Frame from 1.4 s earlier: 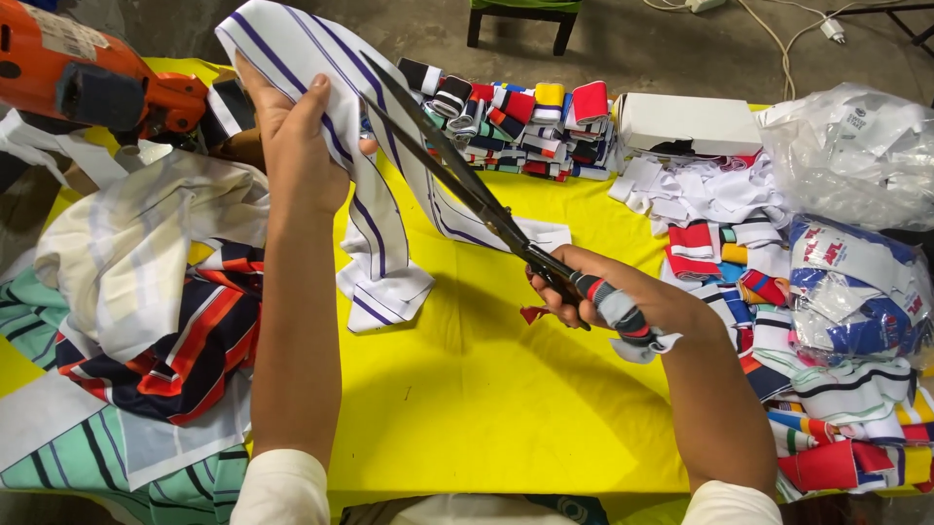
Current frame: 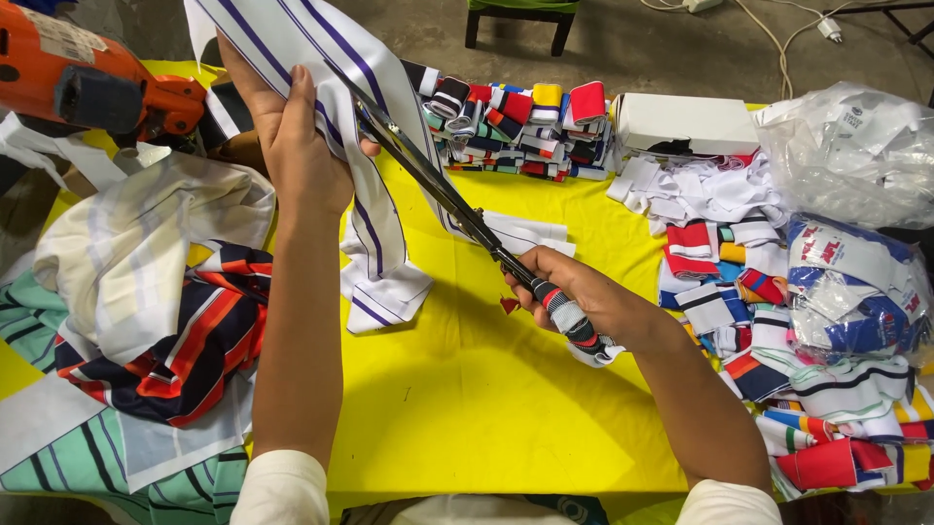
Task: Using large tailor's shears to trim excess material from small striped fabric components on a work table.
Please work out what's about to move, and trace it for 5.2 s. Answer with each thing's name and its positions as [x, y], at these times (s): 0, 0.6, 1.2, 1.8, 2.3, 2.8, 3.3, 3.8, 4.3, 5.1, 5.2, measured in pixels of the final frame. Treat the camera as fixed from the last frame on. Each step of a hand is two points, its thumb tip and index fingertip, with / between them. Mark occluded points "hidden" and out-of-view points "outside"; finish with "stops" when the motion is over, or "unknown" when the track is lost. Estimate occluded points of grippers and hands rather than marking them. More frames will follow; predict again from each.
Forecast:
large black tailor's shears: [470, 222] [475, 193] [469, 202] [438, 224] [451, 221] [432, 230] [474, 207] [470, 207] [460, 220] stops
white fabric piece with purple stripes: [350, 88] [401, 94] [411, 139] [361, 127] [395, 127] [373, 131] [434, 159] [429, 156] [425, 178] [424, 166] [415, 151]
left hand: [297, 74]/[222, 36] [408, 117]/[337, 47] [388, 92]/[367, 85] [298, 71]/[312, 59] [390, 101]/[376, 79] [329, 71]/[327, 59] [429, 100]/[416, 131] [395, 109]/[410, 131] [396, 97]/[405, 137] [389, 101]/[400, 122] [377, 96]/[384, 107]
right hand: [522, 303]/[510, 285] [517, 235]/[500, 261] [493, 300]/[496, 268] [478, 320]/[481, 292] [468, 319]/[475, 293] [466, 320]/[470, 303] [496, 294]/[476, 283] [496, 297]/[463, 278] [487, 288]/[465, 296] [482, 295]/[467, 295] [470, 304]/[468, 299]

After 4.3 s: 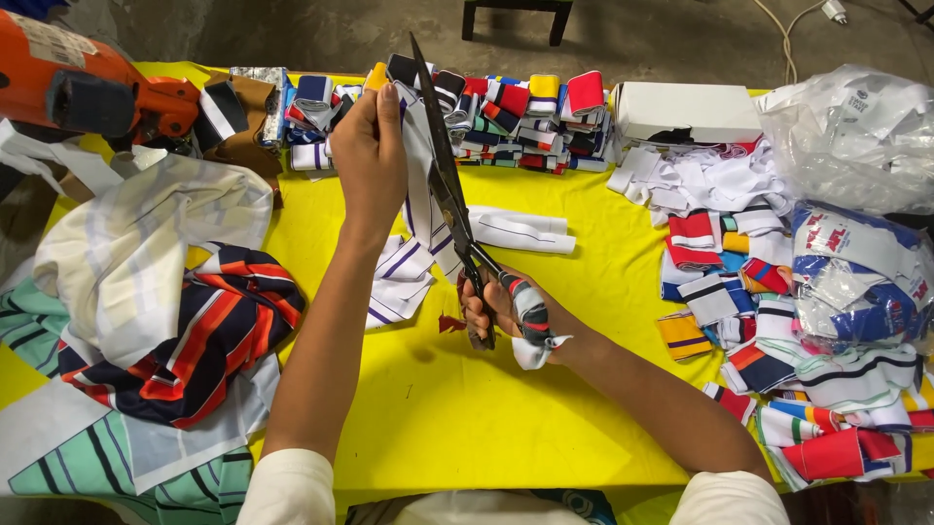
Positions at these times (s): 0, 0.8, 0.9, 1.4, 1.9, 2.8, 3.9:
large black tailor's shears: [457, 216] [460, 217] [454, 212] [432, 231] [452, 214] [451, 223] [460, 222]
white fabric piece with purple stripes: [420, 175] [419, 162] [409, 148] [369, 128] [413, 136] [423, 221] [420, 190]
left hand: [388, 93]/[398, 133] [381, 97]/[393, 118] [369, 92]/[376, 103] [328, 90]/[329, 74] [384, 93]/[407, 94] [417, 116]/[398, 131] [430, 120]/[426, 150]
right hand: [486, 284]/[465, 293] [480, 292]/[466, 292] [469, 301]/[467, 296] [461, 332]/[466, 308] [481, 314]/[460, 284] [479, 276]/[462, 301] [487, 282]/[466, 302]

